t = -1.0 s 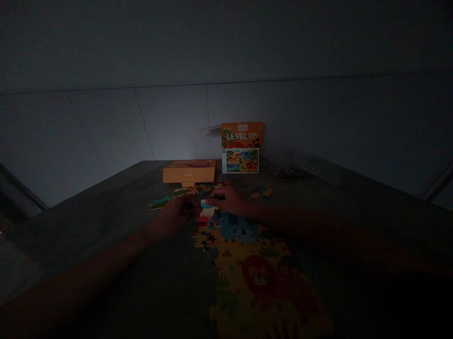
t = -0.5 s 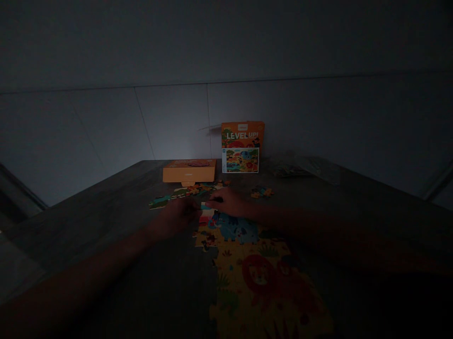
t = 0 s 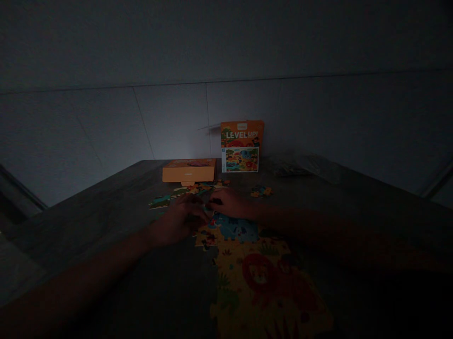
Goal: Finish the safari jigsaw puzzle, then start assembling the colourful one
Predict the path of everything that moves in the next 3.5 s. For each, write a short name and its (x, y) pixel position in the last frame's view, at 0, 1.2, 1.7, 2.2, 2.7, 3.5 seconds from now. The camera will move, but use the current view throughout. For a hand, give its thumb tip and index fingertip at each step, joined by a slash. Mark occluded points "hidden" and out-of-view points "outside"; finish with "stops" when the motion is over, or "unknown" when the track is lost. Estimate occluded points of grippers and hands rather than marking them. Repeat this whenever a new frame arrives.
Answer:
left hand: (202, 221)/(209, 225) (210, 241)/(214, 230) (208, 251)/(223, 243) (209, 249)/(224, 228) (209, 248)/(222, 221) (209, 249)/(223, 222)
right hand: (208, 206)/(210, 208) (217, 208)/(212, 209) (215, 206)/(210, 209) (215, 194)/(213, 194) (215, 195)/(217, 188) (217, 197)/(220, 186)

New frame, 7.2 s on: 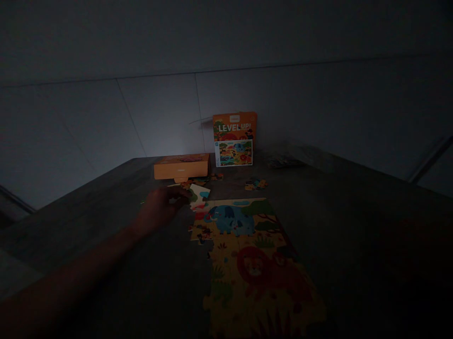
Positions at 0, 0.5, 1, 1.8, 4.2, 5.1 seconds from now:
white and green puzzle piece: (198, 194) (185, 208) (187, 209) (188, 209) (182, 210) (182, 210)
green and yellow puzzle section: hidden hidden hidden hidden (165, 225) (199, 269)
left hand: (187, 199)/(190, 199) (178, 202)/(181, 205) (192, 214)/(198, 214) (197, 212)/(203, 211) (166, 239)/(170, 216) (197, 272)/(199, 250)

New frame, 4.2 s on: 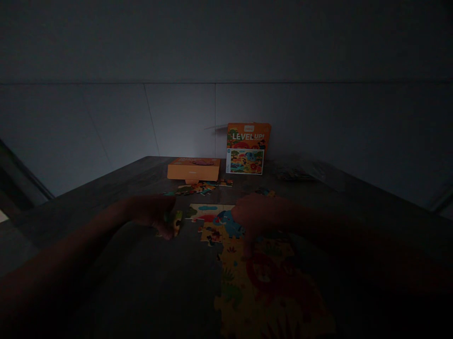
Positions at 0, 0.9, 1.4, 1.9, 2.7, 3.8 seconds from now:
green and yellow puzzle section: (173, 223) (205, 271) (203, 272) (202, 301) (206, 293) (206, 294)
left hand: (172, 237)/(177, 215) (200, 274)/(203, 252) (197, 263)/(200, 252) (201, 287)/(204, 271) (200, 314)/(206, 273) (203, 319)/(213, 287)

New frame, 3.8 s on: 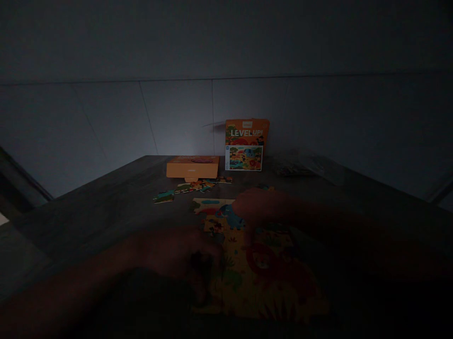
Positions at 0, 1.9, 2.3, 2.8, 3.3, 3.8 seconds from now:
yellow puzzle piece with blue figure: hidden (259, 190) (250, 187) (238, 181) (238, 185) (236, 187)
left hand: (205, 311)/(214, 281) (185, 202)/(184, 204) (174, 196)/(166, 198) (182, 197)/(165, 203) (182, 200)/(164, 205) (186, 191)/(188, 184)
right hand: (248, 248)/(243, 219) (263, 201)/(272, 193) (254, 196)/(252, 186) (238, 172)/(238, 175) (243, 176)/(242, 176) (233, 187)/(236, 182)

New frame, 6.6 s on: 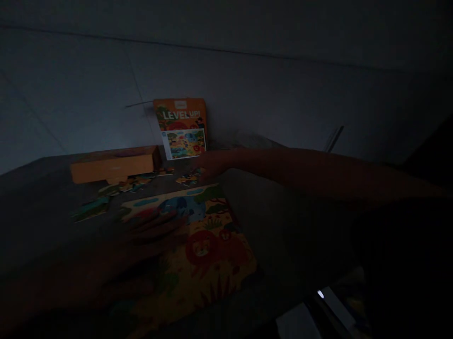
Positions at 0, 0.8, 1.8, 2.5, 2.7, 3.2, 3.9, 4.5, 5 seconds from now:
yellow puzzle piece with blue figure: (188, 179) (188, 180) (150, 208) (152, 209) (153, 211) (157, 237) (160, 243) (161, 246) (161, 246)
left hand: (152, 278)/(181, 237) (142, 244)/(162, 214) (133, 206)/(130, 201) (131, 209)/(137, 207) (132, 210)/(137, 210) (140, 240)/(150, 232) (133, 276)/(157, 238) (131, 286)/(160, 246) (133, 287)/(161, 247)
right hand: (202, 181)/(194, 174) (186, 188)/(186, 176) (139, 196)/(153, 201) (152, 202)/(155, 204) (154, 205)/(152, 205) (149, 204)/(155, 206) stops

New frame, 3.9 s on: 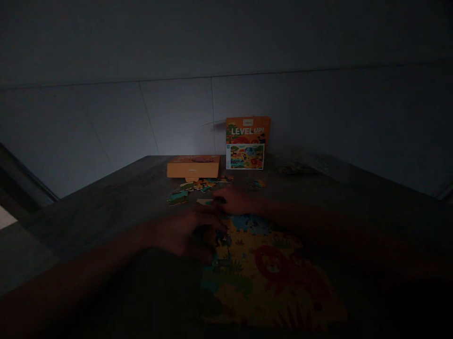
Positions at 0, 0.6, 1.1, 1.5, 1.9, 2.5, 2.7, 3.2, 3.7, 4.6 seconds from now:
teal and green puzzle piece: (178, 197) (178, 197) (178, 197) (178, 197) (178, 197) (178, 197) (178, 197) (180, 197) (184, 196) (193, 194)
left hand: (211, 261)/(228, 236) (210, 269)/(231, 244) (211, 270)/(232, 245) (212, 269)/(231, 245) (212, 268)/(231, 244) (218, 266)/(230, 244) (214, 258)/(219, 249) (187, 198)/(177, 199) unknown

